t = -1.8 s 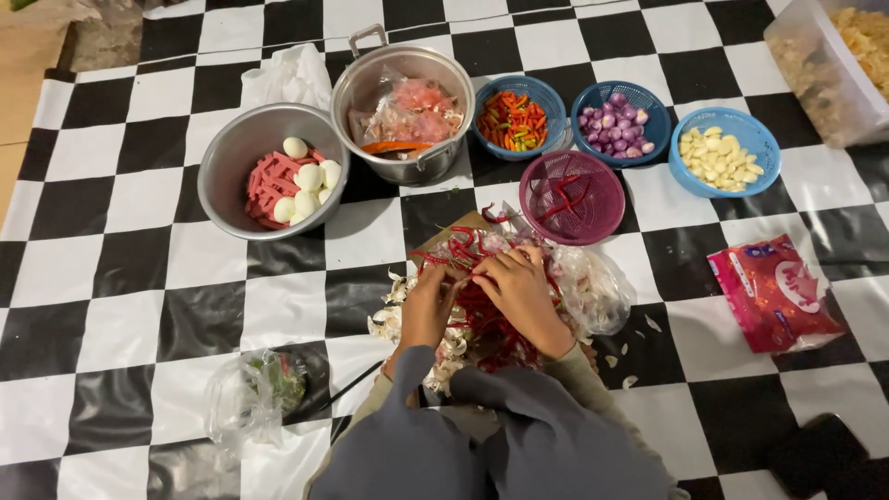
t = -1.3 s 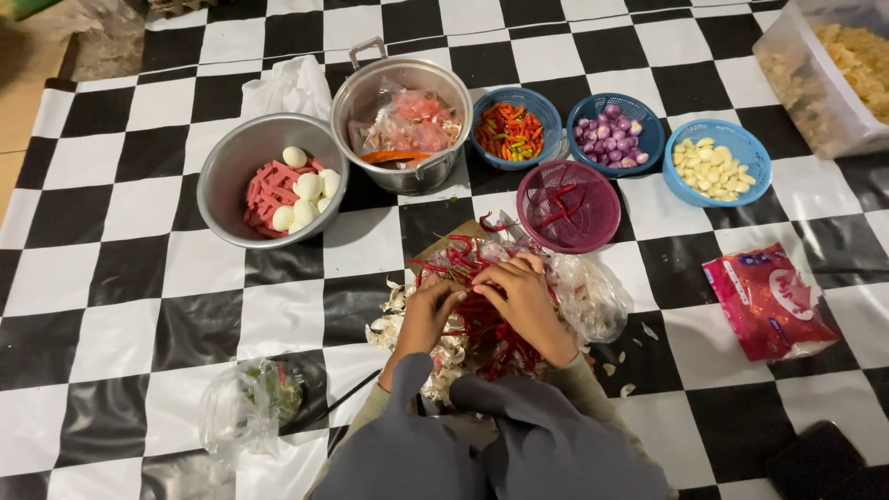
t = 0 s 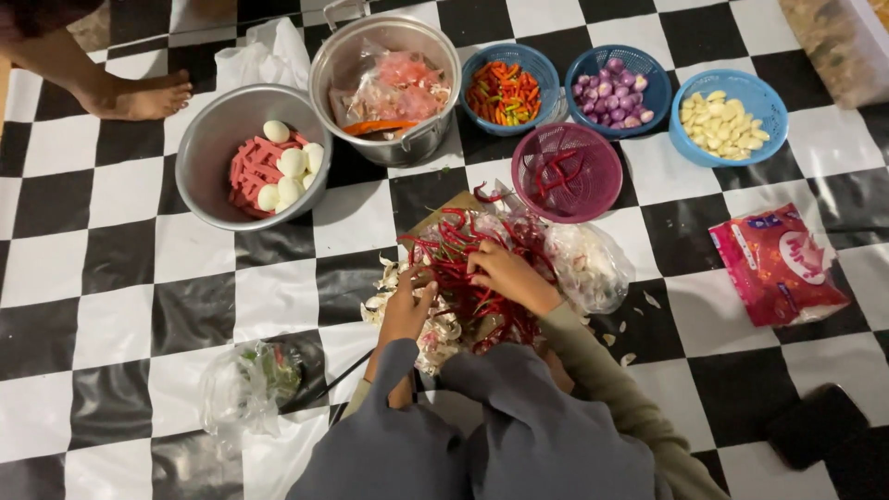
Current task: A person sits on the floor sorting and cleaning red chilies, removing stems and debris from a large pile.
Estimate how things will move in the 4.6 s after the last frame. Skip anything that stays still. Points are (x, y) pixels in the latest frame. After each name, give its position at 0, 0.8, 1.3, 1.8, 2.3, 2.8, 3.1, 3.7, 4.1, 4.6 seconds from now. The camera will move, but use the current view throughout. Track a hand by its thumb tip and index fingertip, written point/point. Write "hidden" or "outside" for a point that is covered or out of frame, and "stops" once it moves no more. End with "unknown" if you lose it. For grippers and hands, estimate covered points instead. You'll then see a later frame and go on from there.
long red chili: hidden hidden hidden hidden hidden (494, 232) (483, 245) (521, 249) (532, 244) (583, 174)
left hand: (433, 284)/(418, 268) (454, 248)/(455, 255) (476, 314)/(495, 316) (458, 267)/(470, 278) (408, 278)/(390, 267) (486, 287)/(479, 243) (488, 281)/(475, 246) (494, 283)/(495, 292) (498, 300)/(492, 319) (438, 266)/(436, 262)
right hand: (475, 283)/(475, 274) (495, 251)/(495, 241) (503, 317)/(484, 310) (494, 262)/(492, 268) (463, 279)/(464, 263) (490, 218)/(491, 214) (477, 232)/(477, 225) (537, 212)/(530, 206) (529, 236)/(527, 256) (566, 171)/(553, 174)

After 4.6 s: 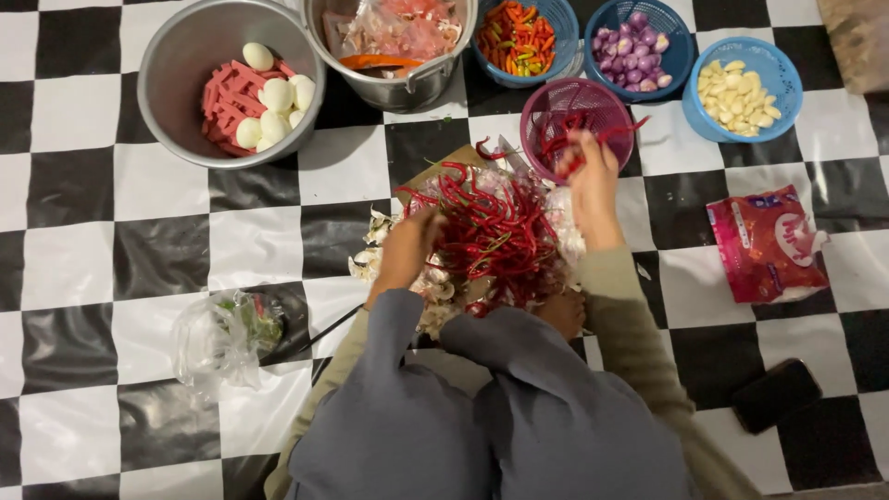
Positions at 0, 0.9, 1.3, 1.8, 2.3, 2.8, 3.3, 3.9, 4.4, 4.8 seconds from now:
curved red chili: hidden (456, 166) (456, 166) (492, 180) (485, 193) (488, 187) (502, 213) (524, 210) (516, 220) (520, 236)
left hand: (442, 223)/(439, 219) (449, 215)/(452, 212) (451, 246)/(448, 243) (463, 217)/(474, 235) (491, 231)/(499, 236) (481, 231)/(493, 244) (472, 260)/(481, 248) (475, 228)/(487, 244) (488, 252)/(493, 259) (486, 283)/(513, 260)
right hand: (588, 132)/(573, 134) (466, 207)/(469, 203) (520, 161)/(517, 164) (560, 181)/(560, 186) (492, 236)/(502, 240) (507, 241)/(511, 224) (493, 245)/(505, 242) (517, 244)/(521, 236) (517, 229)/(516, 230) (514, 235)/(526, 242)

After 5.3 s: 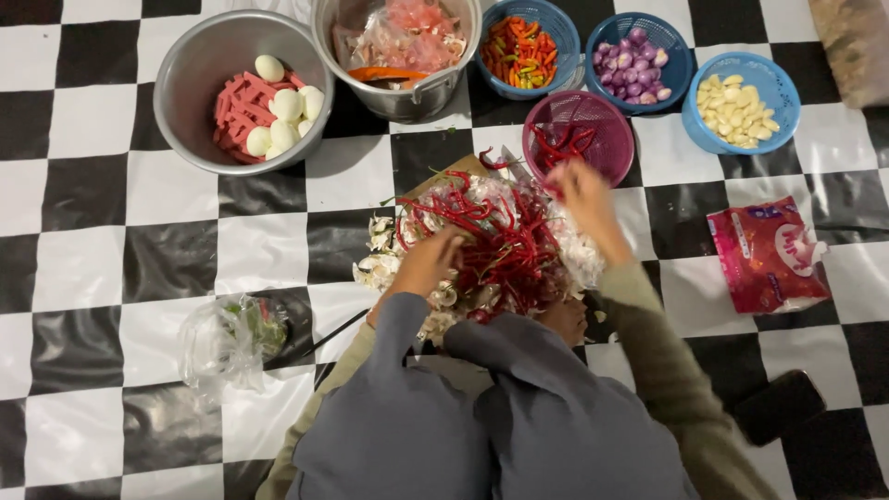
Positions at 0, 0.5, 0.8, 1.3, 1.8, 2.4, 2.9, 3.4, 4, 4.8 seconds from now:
long red chili: hidden hidden (476, 186) (525, 207) (544, 263) (527, 275) (615, 209) hidden hidden hidden
left hand: (464, 245)/(467, 240) (444, 240)/(442, 236) (442, 241)/(435, 237) (487, 248)/(486, 268) (497, 291)/(502, 304) (472, 266)/(488, 276) (397, 261)/(379, 242) (400, 245)/(386, 257) (471, 270)/(470, 261) (463, 305)/(473, 309)
right hand: (552, 172)/(548, 184) (512, 184)/(516, 188) (491, 195)/(501, 195) (503, 216)/(510, 215) (508, 267)/(511, 280) (495, 263)/(503, 272) (563, 167)/(563, 170) (532, 206)/(523, 201) (508, 272)/(500, 271) (496, 282)/(499, 292)

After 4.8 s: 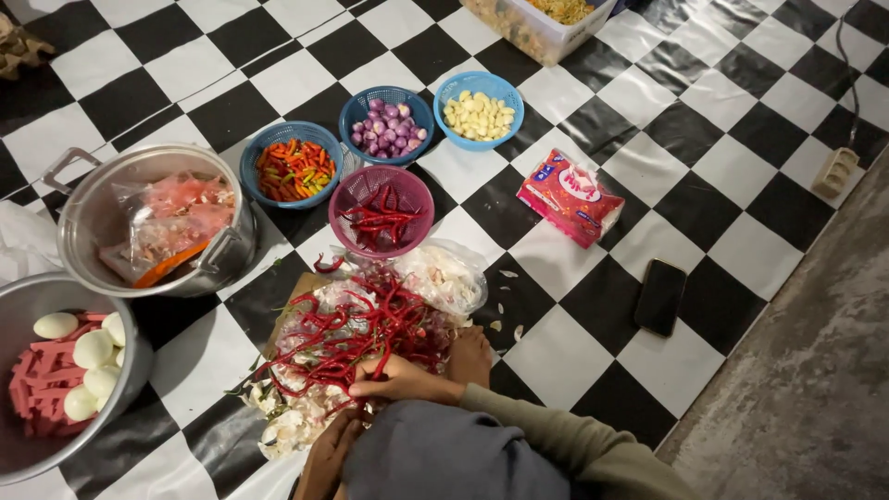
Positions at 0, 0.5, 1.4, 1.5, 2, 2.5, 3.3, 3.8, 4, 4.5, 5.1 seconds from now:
long red chili: (383, 358) (387, 359) (386, 380) (386, 380) (399, 369) (343, 238) hidden hidden hidden hidden hidden
red chili with green stem: hidden hidden hidden hidden hidden hidden hidden (320, 306) (328, 313) (348, 328) (405, 351)
left hand: (355, 425)/(369, 420) (362, 429)/(373, 429) (351, 432)/(366, 435) (349, 432)/(366, 436) (329, 419)/(344, 438) (311, 423)/(319, 424) (336, 425)/(335, 417) (335, 421)/(341, 415) (333, 423)/(342, 415) (323, 427)/(335, 419) (306, 381)/(292, 357)
right hand: (354, 393)/(365, 397) (365, 377)/(367, 395) (369, 384)/(370, 404) (369, 385)/(370, 403) (371, 383)/(374, 395) (363, 236)/(359, 242) (361, 328)/(353, 324) (341, 318)/(330, 308) (344, 321)/(334, 312) (346, 338)/(350, 336) (353, 350)/(367, 362)

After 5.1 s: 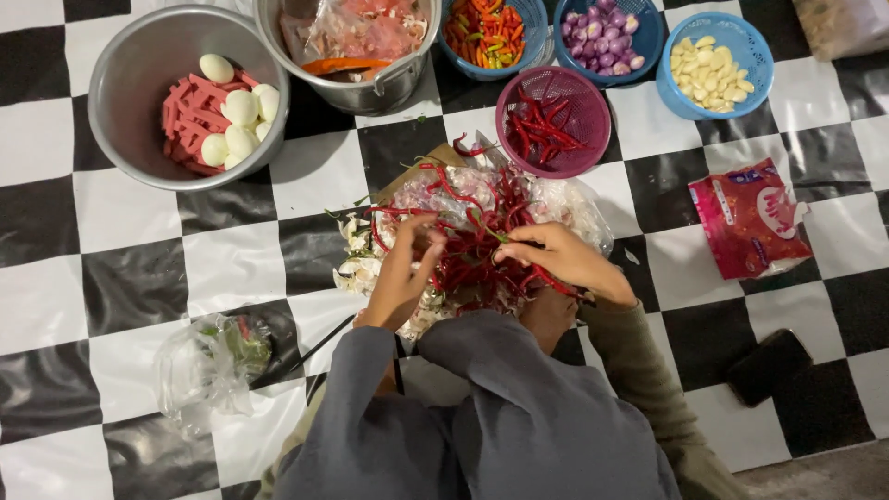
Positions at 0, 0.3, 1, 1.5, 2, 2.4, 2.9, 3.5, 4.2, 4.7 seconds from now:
red chili with green stem: (547, 278) (548, 279) (527, 278) (514, 268) hidden hidden hidden hidden hidden hidden
short red chili: hidden hidden hidden hidden hidden (509, 249) (663, 116) (486, 268) (506, 287) hidden
left hand: (439, 245)/(437, 215) (489, 245)/(503, 224) (499, 263)/(491, 225) (479, 255)/(476, 260) (473, 252)/(463, 254) (474, 256)/(484, 255) (444, 265)/(451, 240) (491, 282)/(488, 270) (495, 288)/(495, 291) (465, 261)/(474, 263)
right hand: (500, 247)/(503, 264) (506, 249)/(515, 273) (505, 231)/(497, 251) (510, 221)/(490, 230) (513, 230)/(522, 206) (493, 248)/(491, 243) (635, 111)/(655, 75) (490, 277)/(500, 261) (515, 288)/(502, 292) (557, 149)/(564, 119)

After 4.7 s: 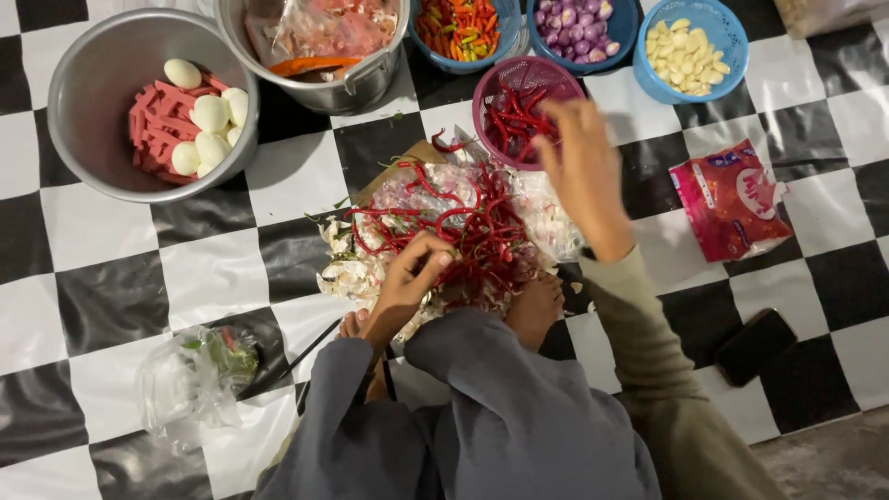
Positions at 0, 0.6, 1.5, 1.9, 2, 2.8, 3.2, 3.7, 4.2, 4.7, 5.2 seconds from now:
thin red chili: hidden (471, 260) (480, 267) (538, 135) hidden hidden hidden hidden hidden hidden hidden
long curly red chili: hidden hidden hidden hidden hidden (401, 213) (455, 206) (466, 246) (515, 243) hidden hidden
left hand: (447, 256)/(456, 258) (414, 238)/(432, 209) (467, 289)/(466, 288) (431, 275)/(429, 268) (407, 267)/(410, 268) (422, 279)/(410, 263) (435, 251)/(436, 239) (443, 264)/(452, 265) (428, 255)/(441, 262) (396, 270)/(384, 257) (410, 277)/(403, 270)
right hand: (535, 136)/(541, 105) (467, 241)/(460, 247) (488, 273)/(492, 284) (529, 180)/(538, 163) (529, 168)/(546, 124) (445, 233)/(434, 226) (459, 200)/(460, 193) (468, 236)/(475, 231) (494, 236)/(500, 263) (455, 203)/(453, 190) (426, 263)/(431, 250)

